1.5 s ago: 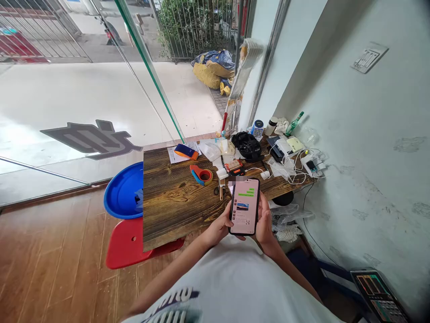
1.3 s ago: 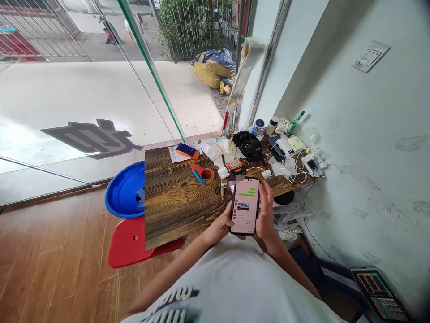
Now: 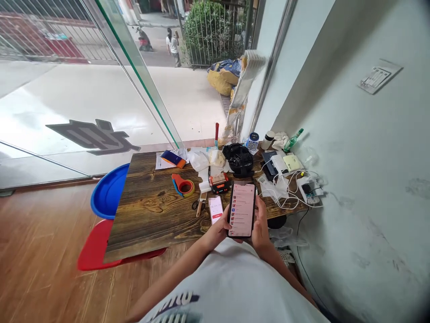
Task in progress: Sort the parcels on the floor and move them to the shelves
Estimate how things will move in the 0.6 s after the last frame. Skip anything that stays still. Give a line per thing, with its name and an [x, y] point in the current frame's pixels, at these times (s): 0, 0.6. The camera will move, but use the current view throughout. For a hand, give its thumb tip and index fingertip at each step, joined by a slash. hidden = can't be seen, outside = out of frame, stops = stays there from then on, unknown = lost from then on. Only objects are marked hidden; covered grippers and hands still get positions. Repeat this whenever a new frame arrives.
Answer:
black smartphone: [242, 210] [254, 196]
left hand: [230, 230]/[234, 198] [252, 216]/[245, 191]

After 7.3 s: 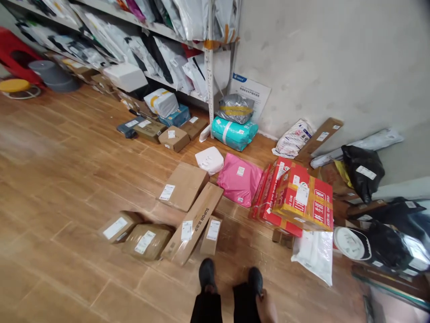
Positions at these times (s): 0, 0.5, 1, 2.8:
pink plastic mailer parcel: [240, 180] [240, 180] [240, 180] [251, 178]

